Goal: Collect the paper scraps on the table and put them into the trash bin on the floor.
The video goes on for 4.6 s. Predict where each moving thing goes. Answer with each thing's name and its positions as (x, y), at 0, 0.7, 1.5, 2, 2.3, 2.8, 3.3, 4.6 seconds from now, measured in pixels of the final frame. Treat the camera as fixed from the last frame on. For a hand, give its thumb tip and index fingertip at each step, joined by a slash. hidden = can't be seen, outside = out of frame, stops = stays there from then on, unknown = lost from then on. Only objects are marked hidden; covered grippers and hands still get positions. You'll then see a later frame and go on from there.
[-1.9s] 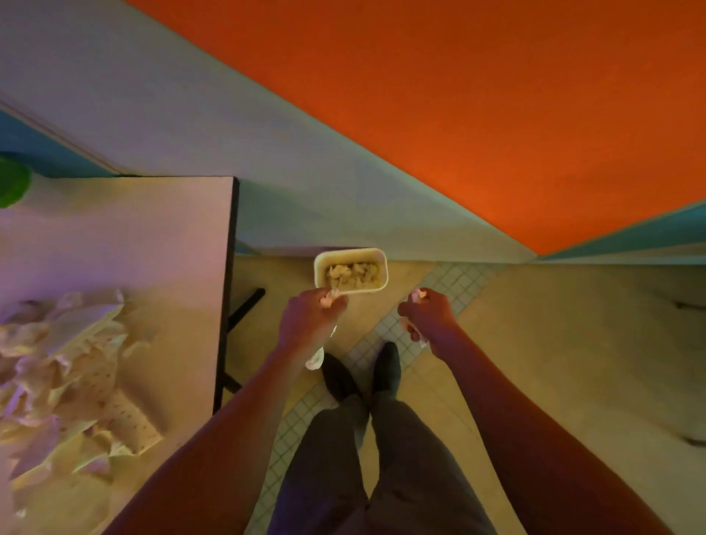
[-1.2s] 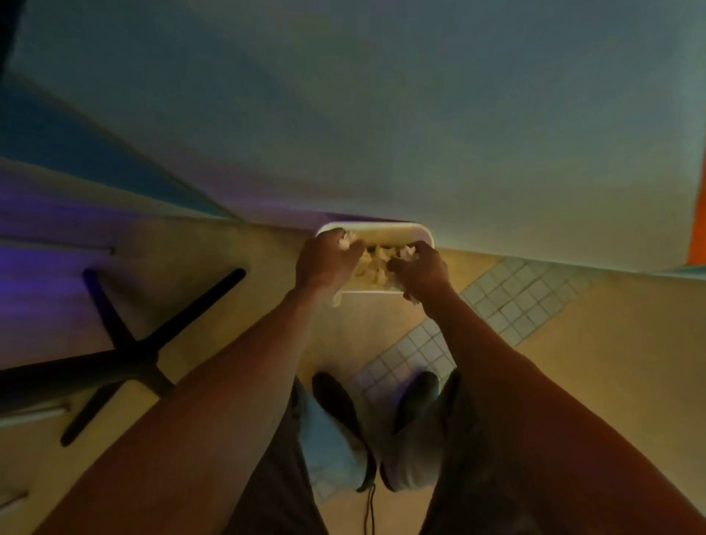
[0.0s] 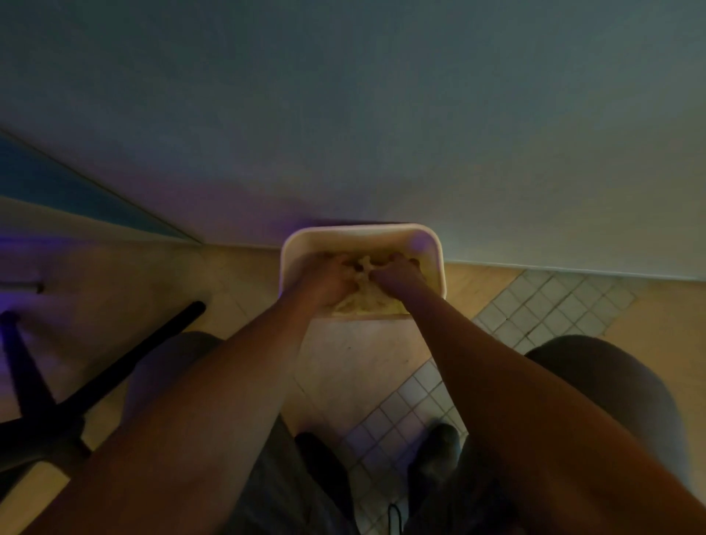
crumpled white tissue wad: (355, 276) (325, 250) hidden hidden hidden hidden hidden hidden
small crumpled white tissue wad: (375, 271) (378, 243) hidden hidden hidden hidden hidden hidden
left hand: (357, 290)/(357, 271) (322, 295)/(308, 232) unknown
right hand: (362, 269)/(382, 265) (382, 273)/(392, 228) unknown

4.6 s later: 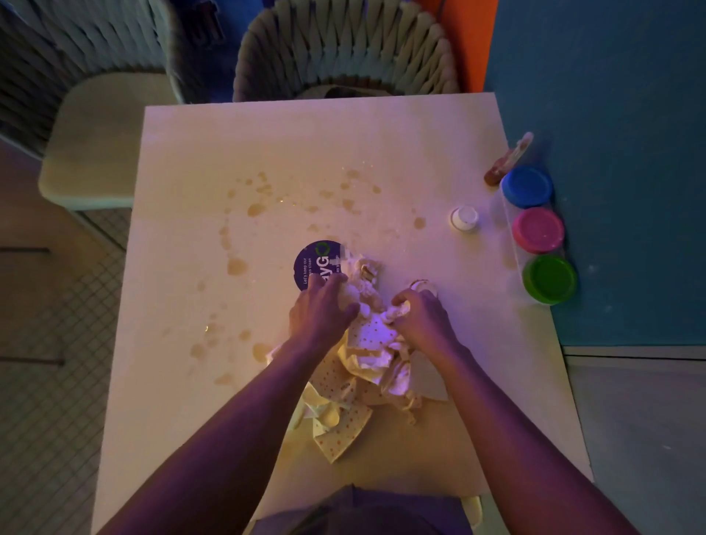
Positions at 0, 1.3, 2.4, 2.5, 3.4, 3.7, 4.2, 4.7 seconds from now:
bunch of crumpled white paper scraps: (340, 293) (339, 276) (370, 289) (368, 285) (319, 328) (319, 346) (339, 329) (342, 350)
bunch of twisted white tissue scraps: (395, 310) (382, 271) (441, 295) (442, 296) (433, 316) (433, 316) (440, 320) (405, 340)
left hand: (358, 305)/(343, 277) (345, 253)/(342, 269) (383, 289)/(381, 278) (382, 276)/(377, 271) (341, 326)/(343, 321) (354, 342)/(346, 338) (372, 321)/(366, 316) (365, 358)/(365, 346)
right hand: (391, 318)/(394, 305) (382, 271)/(389, 290) (431, 293)/(428, 278) (435, 293)/(433, 284) (423, 321)/(435, 312) (430, 320)/(439, 312) (436, 326)/(443, 322) (396, 351)/(412, 323)

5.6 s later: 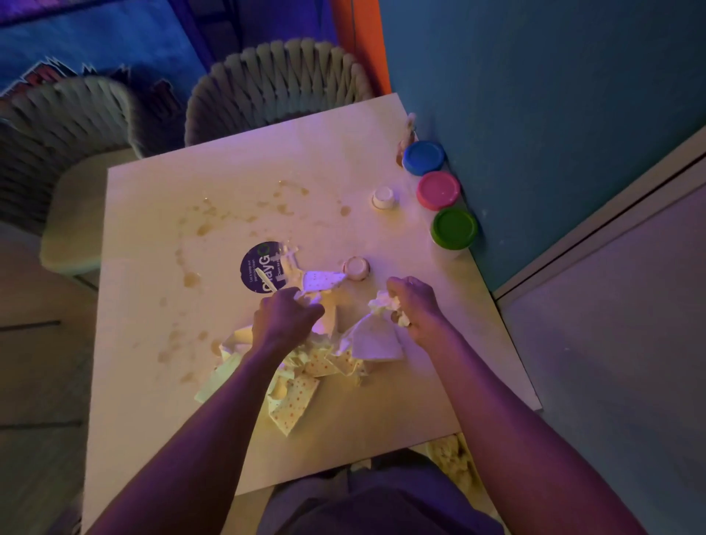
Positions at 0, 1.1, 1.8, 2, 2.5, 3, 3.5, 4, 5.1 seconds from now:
bunch of crumpled white paper scraps: (300, 320) (238, 331) (246, 317) (288, 315) (413, 419) outside outside outside (469, 467)
bunch of twisted white tissue scraps: (389, 307) (344, 347) (352, 332) (384, 363) (449, 484) outside outside outside (478, 487)
left hand: (317, 309)/(305, 314) (255, 316)/(259, 316) (260, 302)/(265, 308) (303, 307)/(303, 313) (438, 414)/(426, 422) outside outside outside (475, 473)/(475, 464)
right hand: (389, 291)/(391, 292) (341, 358)/(341, 343) (346, 322)/(354, 319) (377, 349)/(382, 347) (462, 461)/(449, 457) outside outside outside (475, 478)/(476, 481)

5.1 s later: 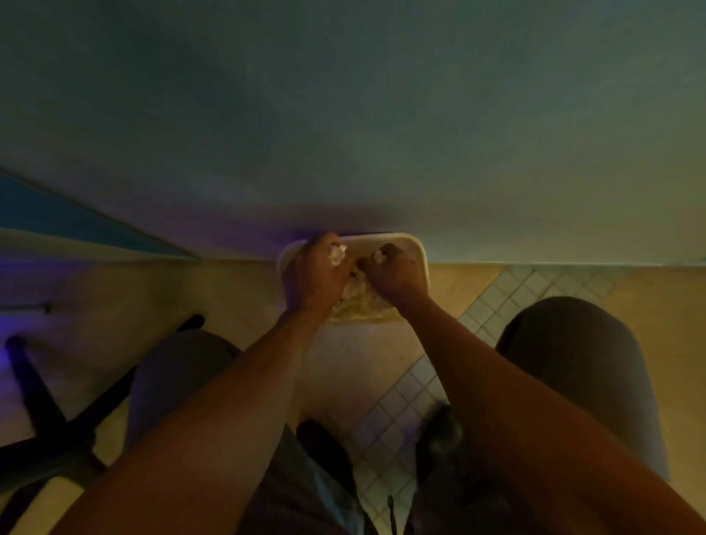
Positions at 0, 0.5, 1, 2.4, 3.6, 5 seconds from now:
bunch of crumpled white paper scraps: (340, 263) (351, 284) (353, 283) hidden hidden hidden
bunch of twisted white tissue scraps: (378, 259) (374, 275) (370, 288) hidden hidden hidden
left hand: (349, 256)/(337, 250) (363, 300)/(358, 270) (362, 302)/(359, 266) unknown

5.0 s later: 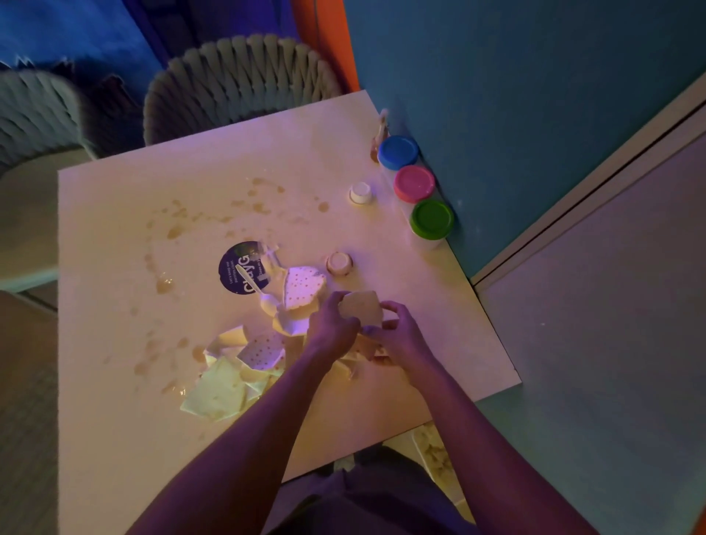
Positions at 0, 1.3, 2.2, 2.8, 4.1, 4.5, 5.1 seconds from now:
plain torn paper cup piece: (360, 309) (224, 291) (233, 302) (239, 299) (283, 291) (340, 303) (400, 393)
dotted torn paper cup piece: (302, 287) (299, 291) (288, 315) (294, 308) (364, 298) (418, 315) (466, 456)
left hand: (356, 324)/(351, 296) (213, 302)/(208, 277) (222, 314)/(218, 288) (229, 310)/(223, 285) (277, 306)/(269, 277) (335, 315)/(328, 286) (388, 393)/(399, 364)
right hand: (361, 330)/(378, 307) (289, 285)/(317, 275) (278, 306)/(302, 298) (280, 308)/(302, 298) (349, 303)/(369, 300) (406, 320)/(417, 314) (447, 448)/(459, 447)

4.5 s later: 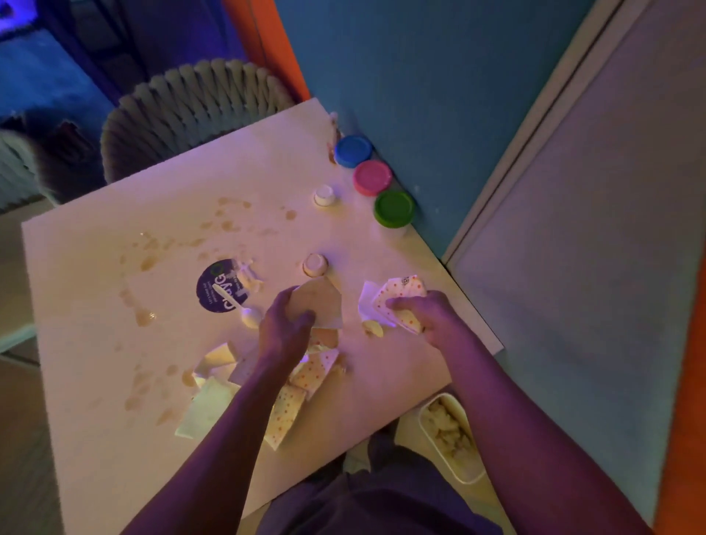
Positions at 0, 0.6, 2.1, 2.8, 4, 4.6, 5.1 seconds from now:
plain torn paper cup piece: (318, 303) (388, 379) outside (450, 434) (448, 423) (445, 429) (445, 429)
dotted torn paper cup piece: (396, 302) (460, 426) outside (466, 464) (455, 432) (448, 434) (448, 434)
left hand: (313, 315)/(305, 289) (377, 381)/(383, 352) (439, 524)/(457, 502) (445, 430)/(455, 418) (444, 425)/(455, 411) (448, 464)/(462, 440) (454, 486)/(473, 450)
right hand: (385, 309)/(396, 302) (442, 424)/(455, 421) outside (468, 469)/(480, 468) (443, 430)/(457, 427) (466, 479)/(481, 472) (478, 500)/(496, 484)

